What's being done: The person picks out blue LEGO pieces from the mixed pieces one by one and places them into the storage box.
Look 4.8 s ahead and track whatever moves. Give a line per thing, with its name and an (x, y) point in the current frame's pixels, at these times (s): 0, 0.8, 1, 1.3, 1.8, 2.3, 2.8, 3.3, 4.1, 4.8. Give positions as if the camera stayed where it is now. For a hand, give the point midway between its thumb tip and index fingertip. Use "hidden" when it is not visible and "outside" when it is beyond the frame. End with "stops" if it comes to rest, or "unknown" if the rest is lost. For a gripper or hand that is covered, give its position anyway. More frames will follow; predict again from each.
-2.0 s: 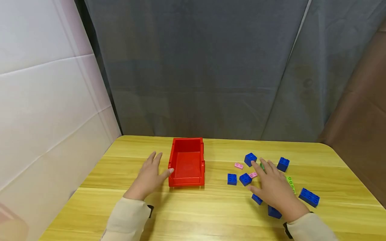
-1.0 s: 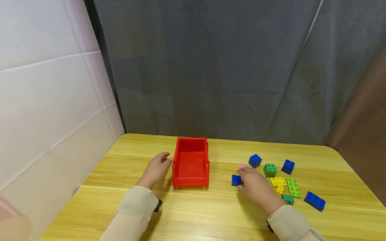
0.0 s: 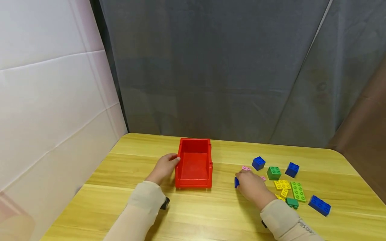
small blue square LEGO brick: (238, 182) (233, 175) (228, 171) (217, 168) (202, 167) (192, 169) (186, 172) (185, 172) stops
right hand: (230, 182) (224, 175) (217, 171) (206, 168) (191, 168) (182, 170) (176, 172) (174, 173) (173, 176) (174, 176)

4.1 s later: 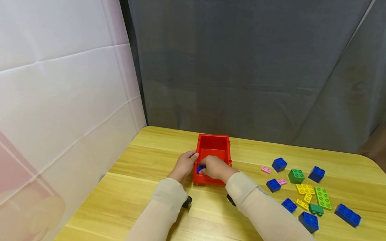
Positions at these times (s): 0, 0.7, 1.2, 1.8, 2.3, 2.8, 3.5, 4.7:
right hand: (191, 171) (191, 171) (191, 171) (191, 171) (192, 166) (198, 163) (215, 166) (237, 172)

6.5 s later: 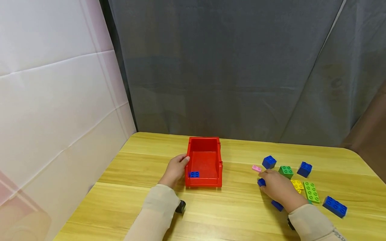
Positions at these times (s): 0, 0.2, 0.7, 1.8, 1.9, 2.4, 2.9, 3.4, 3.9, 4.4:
small blue square LEGO brick: (262, 182) (262, 182) (262, 182) (258, 179) (256, 177) (250, 174) (241, 172) (231, 172) (220, 173) (213, 174)
right hand: (251, 182) (252, 182) (252, 181) (248, 177) (246, 176) (240, 173) (232, 170) (222, 170) (212, 172) (205, 175)

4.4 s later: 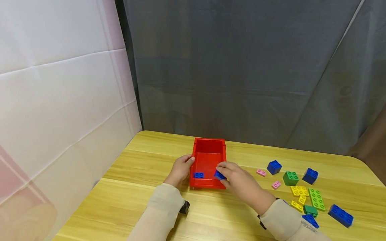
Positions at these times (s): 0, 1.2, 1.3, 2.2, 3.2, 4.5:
small blue square LEGO brick: (220, 175) (210, 172) (210, 172) (208, 174) (206, 175) hidden
right hand: (210, 175) (200, 172) (200, 171) (199, 174) (196, 176) (192, 175)

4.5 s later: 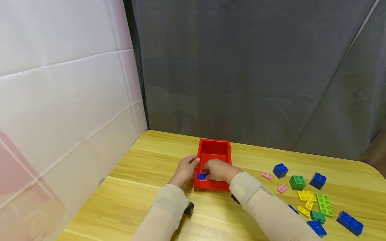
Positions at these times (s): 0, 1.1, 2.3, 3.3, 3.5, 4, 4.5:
right hand: (196, 176) (193, 165) (210, 176) (236, 179) (242, 180) (258, 181) (270, 187)

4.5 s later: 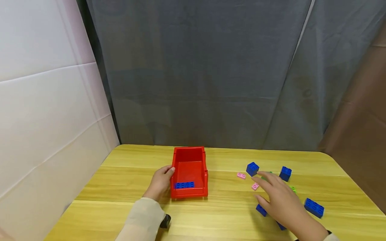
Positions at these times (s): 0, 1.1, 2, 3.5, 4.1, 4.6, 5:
small blue square LEGO brick: (262, 210) (262, 210) (262, 208) (261, 207) (255, 202) (248, 196) (241, 190)
right hand: (244, 186) (250, 205) (250, 206) (250, 206) (244, 201) (237, 196) (230, 189)

